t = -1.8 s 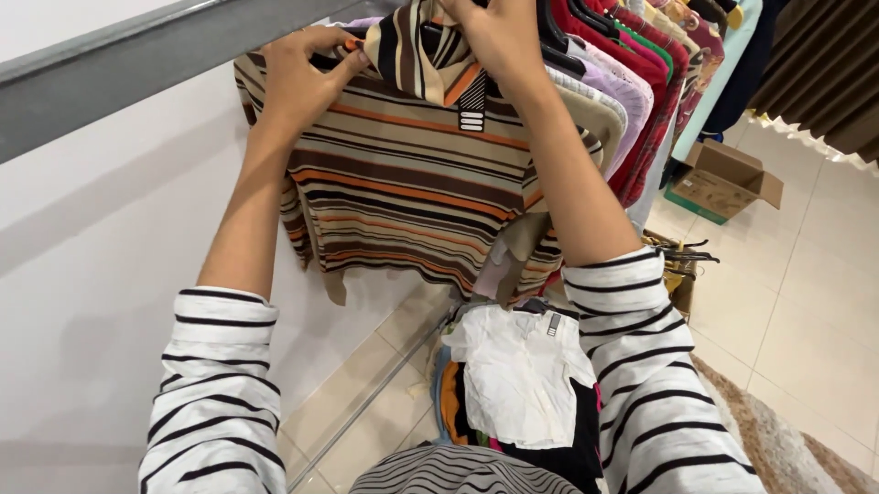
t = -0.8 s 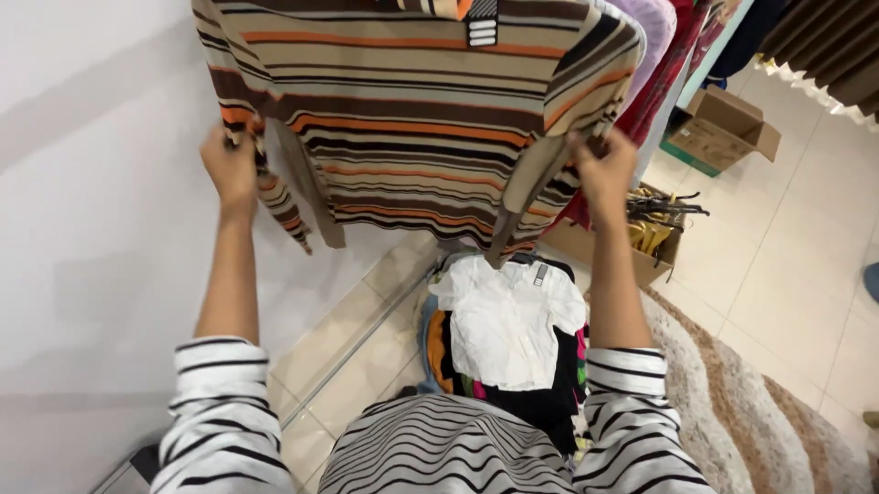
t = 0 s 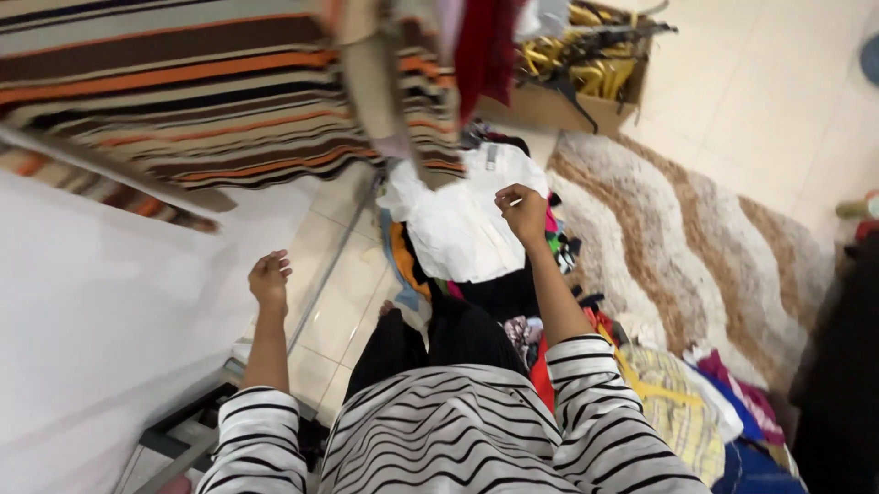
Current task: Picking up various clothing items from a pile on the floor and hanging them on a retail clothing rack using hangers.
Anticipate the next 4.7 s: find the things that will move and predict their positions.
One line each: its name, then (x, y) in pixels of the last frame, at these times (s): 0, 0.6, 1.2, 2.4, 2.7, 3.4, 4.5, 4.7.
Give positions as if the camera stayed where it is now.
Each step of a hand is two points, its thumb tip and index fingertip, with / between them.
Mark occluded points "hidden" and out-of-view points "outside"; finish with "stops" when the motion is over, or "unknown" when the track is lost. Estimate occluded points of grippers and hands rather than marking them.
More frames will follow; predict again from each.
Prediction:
white lace blouse on hanger: (464, 220) (464, 220) (464, 220) (474, 216) (482, 225) (546, 185) (343, 221) (289, 202)
left hand: (274, 250)/(283, 248) (424, 207)/(428, 204) (424, 175)/(421, 166) (438, 193)/(437, 180) (466, 201)/(466, 191) (529, 155)/(512, 157) (61, 288)/(41, 279) outside
right hand: (498, 203)/(497, 194) (546, 193)/(545, 176) (514, 167)/(511, 155) (510, 167)/(513, 142) (529, 185)/(528, 174) (635, 157)/(642, 151) (462, 153)/(445, 128) (375, 90)/(348, 62)

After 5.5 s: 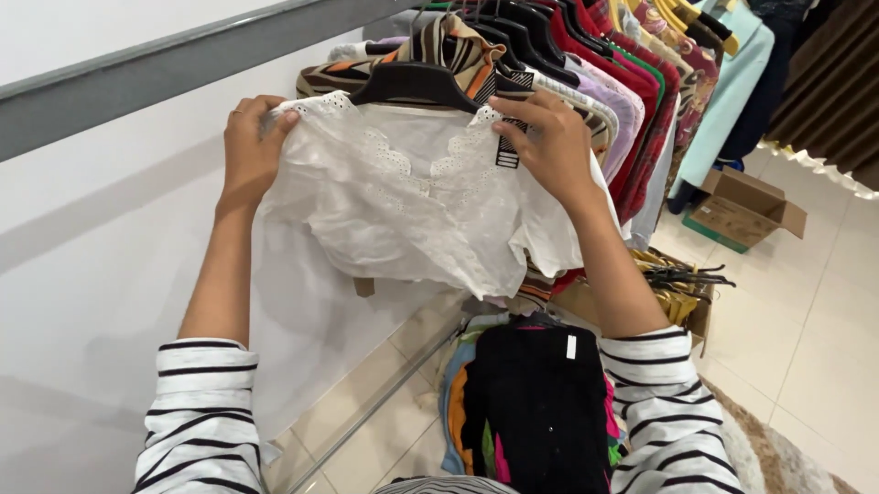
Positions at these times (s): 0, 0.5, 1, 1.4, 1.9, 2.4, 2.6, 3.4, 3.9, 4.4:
white lace blouse on hanger: (426, 199) (409, 203) (405, 206) (394, 202) (430, 229) stops
left hand: (293, 112)/(291, 108) (273, 164)/(254, 162) (325, 239)/(282, 224) (313, 255)/(308, 263) (357, 309)/(356, 307) (503, 365)/(504, 362) (552, 383)/(555, 378) (522, 355)/(525, 354) (517, 340)/(515, 336) (509, 343)/(505, 336)
right hand: (495, 125)/(494, 102) (534, 166)/(559, 135) (496, 262)/(518, 261) (511, 263)/(526, 263) (536, 317)/(539, 314) (624, 381)/(622, 375) (644, 389)/(643, 382) (617, 359)/(609, 347) (590, 345)/(588, 331) (588, 341)/(583, 336)

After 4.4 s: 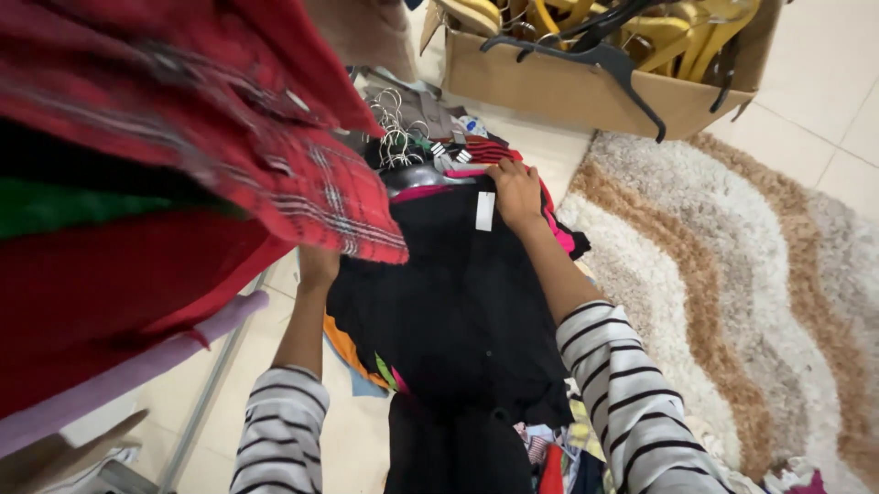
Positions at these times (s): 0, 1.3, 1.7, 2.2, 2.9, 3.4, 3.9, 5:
black long-sleeved top on hanger: (446, 295) (497, 450) outside outside hidden hidden hidden hidden
left hand: (347, 243)/(338, 232) outside unknown
right hand: (500, 182)/(489, 175) outside unknown

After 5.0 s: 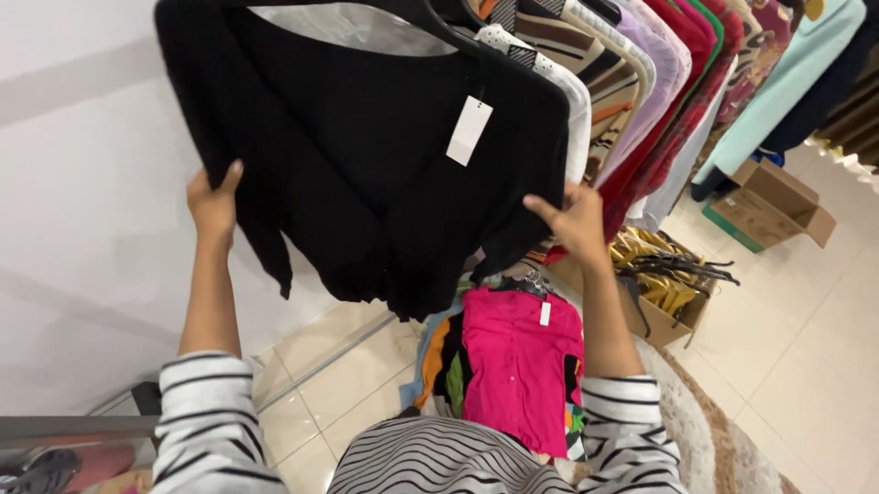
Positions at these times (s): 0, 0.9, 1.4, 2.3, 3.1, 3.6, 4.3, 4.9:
black long-sleeved top on hanger: (378, 158) (380, 162) (293, 315) stops
pink cardigan on hanger: (519, 368) (519, 368) (519, 368) (519, 368) (519, 368) (531, 344) (577, 344) (701, 305)
left hand: (238, 160)/(232, 159) (303, 272)/(289, 269) (419, 292)/(424, 284) (518, 335)/(525, 332) (504, 305)/(495, 301) (487, 310)/(482, 302) (538, 310)/(543, 306) (616, 285)/(618, 281)
right hand: (520, 197)/(534, 194) (538, 308)/(542, 301) (569, 356)/(569, 349) (621, 351)/(615, 346) (565, 315)/(563, 305) (546, 310)/(546, 302) (612, 336)/(615, 329) (713, 339)/(721, 322)

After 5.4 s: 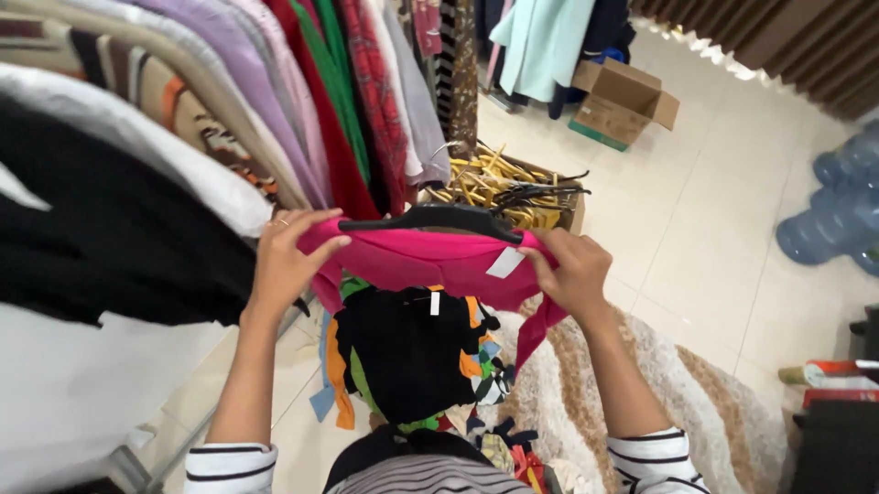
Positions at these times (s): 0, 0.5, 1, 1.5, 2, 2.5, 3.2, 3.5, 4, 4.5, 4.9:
pink cardigan on hanger: (433, 263) (393, 311) (275, 346) (45, 358) outside outside outside (56, 234) (92, 224) (96, 221) (176, 422)
left hand: (348, 239)/(344, 212) (212, 275)/(207, 262) (10, 385)/outside outside outside outside outside outside outside (15, 362)/(20, 346) (151, 335)/(145, 305)
right hand: (520, 249)/(528, 235) (488, 237)/(498, 215) (356, 259)/(357, 232) (12, 264)/outside outside outside outside (182, 278)/(210, 266) (237, 336)/(253, 323) (275, 330)/(284, 313) (289, 334)/(289, 324)

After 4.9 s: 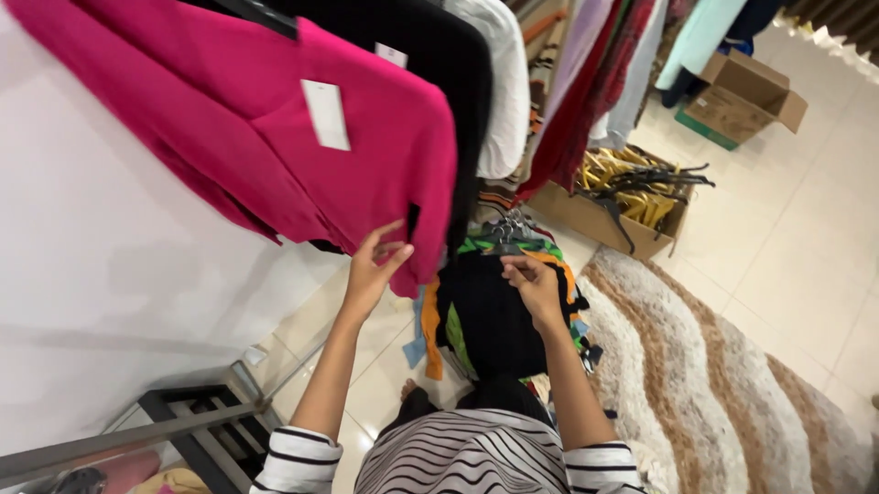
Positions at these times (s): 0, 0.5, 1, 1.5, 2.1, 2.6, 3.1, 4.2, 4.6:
black cropped top on hanger: (494, 316) (494, 316) (494, 316) (494, 316) (494, 316) (510, 310) (515, 303) (592, 247) (676, 200)
left hand: (414, 248)/(400, 222) (465, 256)/(459, 248) (540, 274)/(537, 265) (522, 264)/(523, 262) (495, 270)/(492, 267) (482, 264)/(480, 255) (495, 251)/(493, 245) (572, 222)/(570, 213) (642, 180)/(642, 171)
right hand: (505, 269)/(503, 260) (588, 276)/(584, 269) (649, 284)/(643, 276) (594, 280)/(588, 274) (567, 273)/(562, 266) (541, 261)/(536, 251) (546, 257)/(543, 250) (655, 230)/(652, 218) (735, 195)/(742, 180)

